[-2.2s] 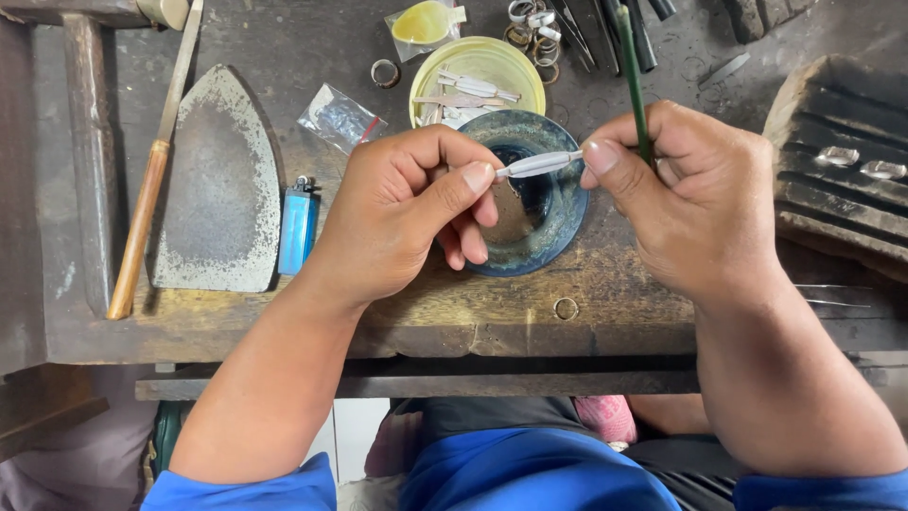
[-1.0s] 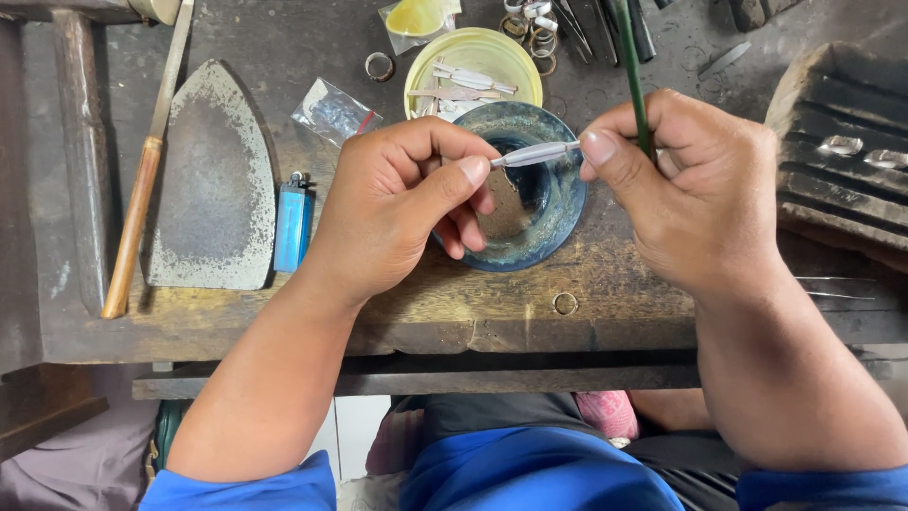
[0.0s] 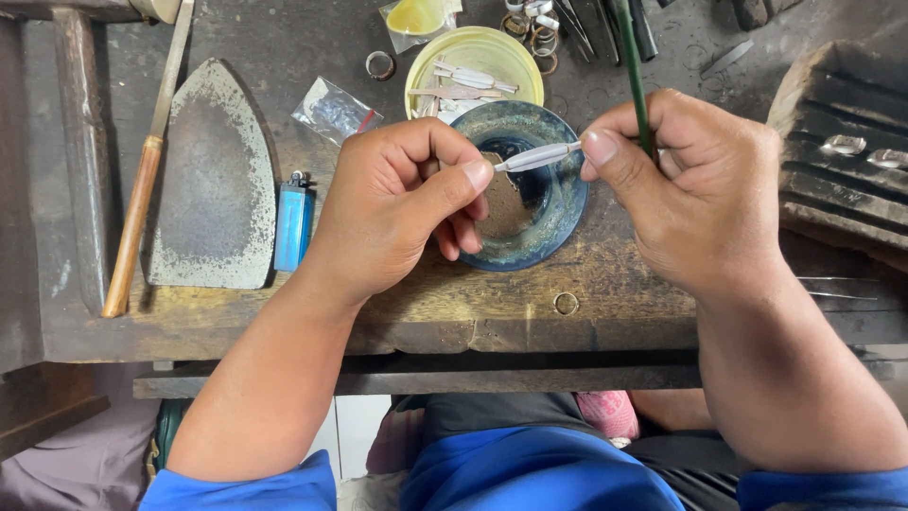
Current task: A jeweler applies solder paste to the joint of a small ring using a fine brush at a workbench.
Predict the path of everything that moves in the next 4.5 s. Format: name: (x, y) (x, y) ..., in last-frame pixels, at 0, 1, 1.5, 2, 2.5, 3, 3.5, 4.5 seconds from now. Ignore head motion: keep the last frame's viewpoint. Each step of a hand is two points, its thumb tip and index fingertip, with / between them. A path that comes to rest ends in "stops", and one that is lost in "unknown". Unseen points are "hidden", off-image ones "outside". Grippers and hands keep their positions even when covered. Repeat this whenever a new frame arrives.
green fine brush: (634, 77) (631, 82) (645, 81) (640, 85) (641, 65) (645, 60) (696, 36) (695, 29)
leaf-shaped silver strip: hidden hidden hidden hidden (466, 80) (466, 24) (566, 140) (564, 118)
right hand: (587, 132)/(592, 161) (593, 129)/(593, 169) (604, 130)/(595, 156) (594, 126)/(593, 161) (597, 122)/(594, 157) (601, 119)/(599, 156) (619, 98)/(623, 131) (624, 91)/(619, 136)

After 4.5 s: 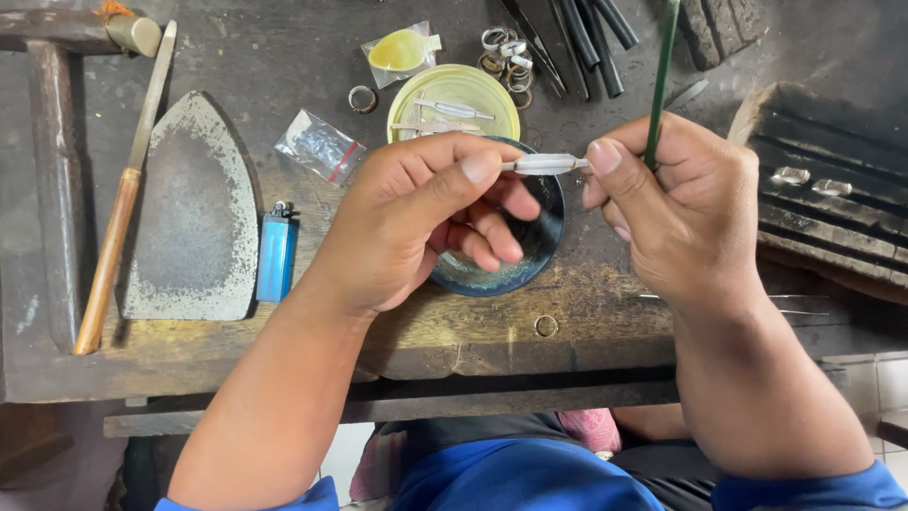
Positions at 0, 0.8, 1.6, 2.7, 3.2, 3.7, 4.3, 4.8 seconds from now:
green fine brush: (660, 88) (592, 135) (645, 110) (657, 108) (629, 116) (633, 115) (625, 122) (628, 121)
leaf-shaped silver strip: (545, 165) (511, 162) (547, 198) (548, 173) (544, 183) (545, 189) (539, 195) (534, 187)
left hand: (489, 162)/(528, 168) (534, 184)/(528, 213) (532, 219)/(556, 219) (506, 195)/(517, 203) (504, 188)/(516, 207) (506, 198)/(518, 212) (503, 207)/(501, 229) (495, 196)/(494, 221)
right hand: (599, 140)/(596, 179) (552, 188)/(555, 217) (578, 167)/(569, 153) (589, 147)/(584, 148) (584, 174)/(578, 196) (590, 171)/(585, 204) (581, 179)/(578, 212) (578, 184)/(569, 189)

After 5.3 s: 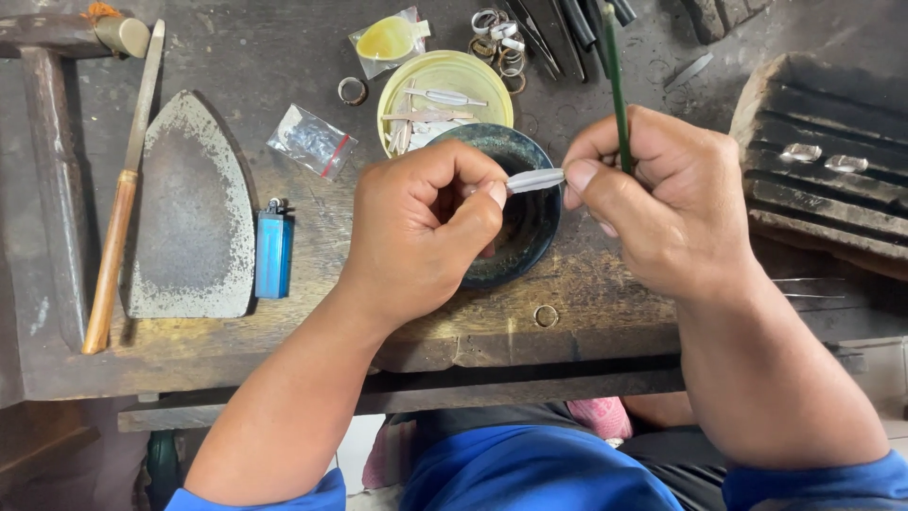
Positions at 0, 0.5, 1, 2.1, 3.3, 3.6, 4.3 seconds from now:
green fine brush: (619, 97) (632, 82) (643, 79) (651, 75) (653, 78) (650, 79) (664, 84)
leaf-shaped silver strip: (535, 180) (539, 170) (540, 163) (534, 145) (532, 153) stops
left hand: (494, 193)/(493, 217) (480, 182)/(504, 197) (486, 181)/(506, 188) (477, 163)/(500, 176) (478, 167)/(496, 184) (480, 171)/(497, 184) (483, 178)/(499, 182)
right hand: (578, 166)/(574, 195) (585, 155)/(580, 186) (586, 142)/(578, 175) (586, 127)/(581, 149) (582, 136)/(576, 138) (579, 137)/(574, 132) (583, 138)/(580, 132)

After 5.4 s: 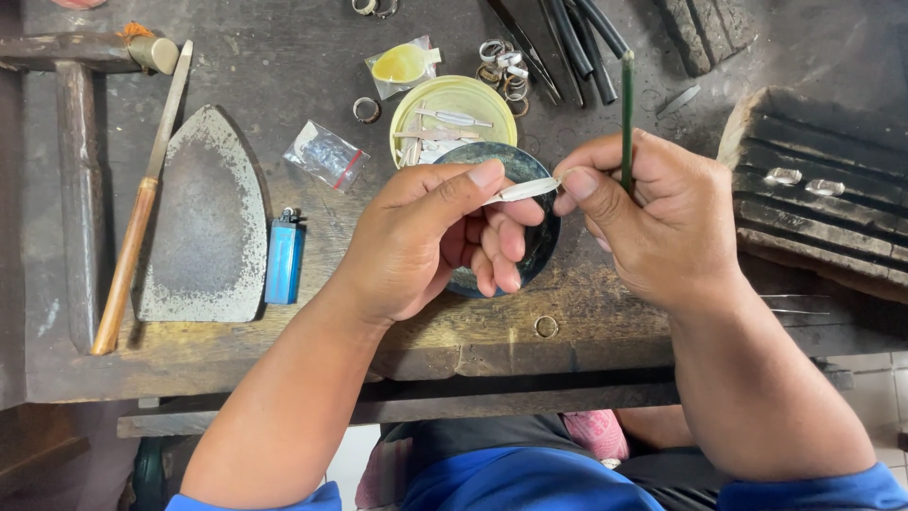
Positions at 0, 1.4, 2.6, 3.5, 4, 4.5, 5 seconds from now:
green fine brush: (627, 125) (652, 117) (637, 127) (663, 109) (657, 106) (654, 107) (651, 111)
leaf-shaped silver strip: (528, 189) (539, 191) (538, 205) (541, 172) stops
left hand: (496, 170)/(538, 218) (515, 203)/(541, 222) (521, 211)/(550, 228) (483, 197)/(525, 193) (487, 193)/(525, 193) (489, 194)/(528, 194) (490, 178)/(524, 196)
right hand: (571, 167)/(567, 181) (576, 162)/(575, 161) (572, 170)/(564, 169) (589, 146)/(582, 152) (589, 145)/(579, 150) (588, 146)/(581, 153) (581, 150)/(576, 159)

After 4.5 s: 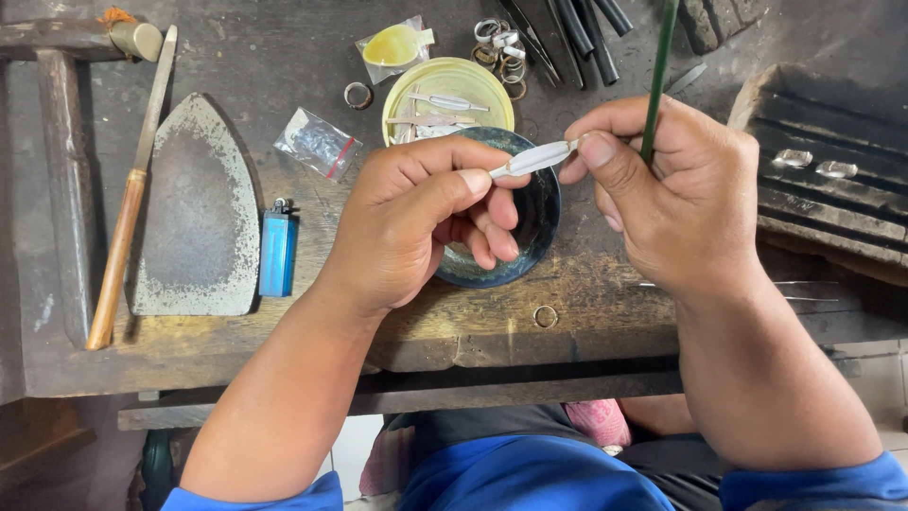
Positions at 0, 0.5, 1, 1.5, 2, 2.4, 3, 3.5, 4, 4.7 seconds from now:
green fine brush: (657, 85) (653, 90) (624, 106) (619, 116) (629, 110) (628, 111) (631, 111) (626, 112) (622, 113) (636, 111)
leaf-shaped silver strip: (538, 158) (534, 155) (518, 154) (513, 154) (517, 149) (518, 151) (517, 148) (515, 151) (516, 154) (427, 113)
left hand: (483, 181)/(524, 181) (483, 164)/(519, 182) (485, 159)/(507, 183) (481, 153)/(496, 184) (478, 154)/(499, 172) (478, 153)/(503, 177) (464, 146)/(499, 171) (478, 151)/(504, 175) (483, 154)/(501, 179) (391, 109)/(402, 116)
right hand: (586, 129)/(579, 136) (579, 133)/(574, 142) (558, 155)/(554, 140) (552, 155)/(552, 152) (558, 150)/(558, 154) (557, 151)/(555, 148) (557, 151)/(557, 147) (556, 152)/(555, 145) (553, 155)/(552, 148) (567, 145)/(562, 158)

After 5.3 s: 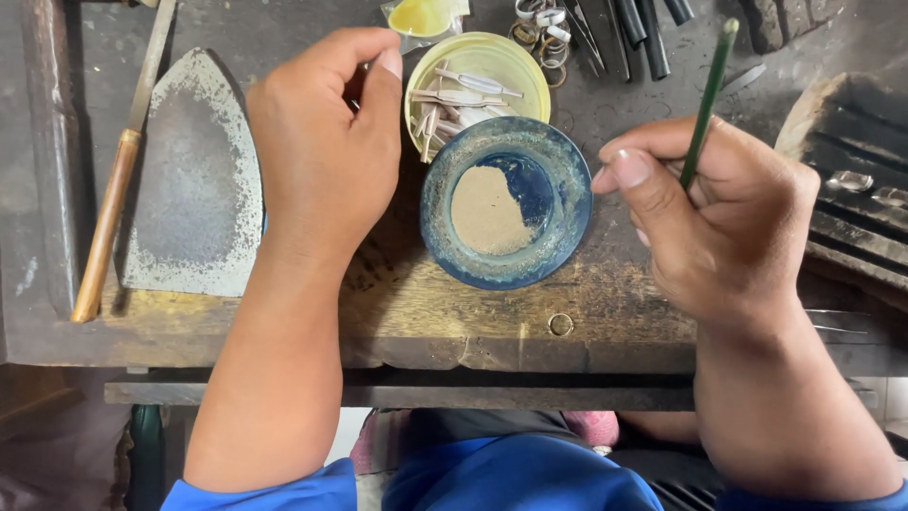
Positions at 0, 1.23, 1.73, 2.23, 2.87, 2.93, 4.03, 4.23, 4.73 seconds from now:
green fine brush: (707, 108) (680, 155) (638, 168) (725, 253) (747, 110) (744, 107) (587, 200) (618, 174) (632, 165)
small thin ring: (560, 325) (560, 325) (560, 325) (560, 325) (560, 325) (560, 325) (569, 330) (561, 301) (530, 192)
left hand: (387, 58)/(410, 56) (447, 92)/(419, 153) (446, 93)/(414, 163) (417, 74)/(361, 179) (415, 90)/(457, 91) (416, 88)/(455, 92) (567, 332)/(545, 339) (563, 323)/(541, 330) (522, 184)/(517, 201)
right hand: (620, 145)/(613, 155) (690, 125)/(636, 150) (575, 181)/(590, 194) (644, 230)/(640, 230) (705, 85)/(707, 102) (703, 84)/(704, 102) (592, 154)/(609, 202) (592, 155)/(605, 177) (582, 174)/(591, 195)

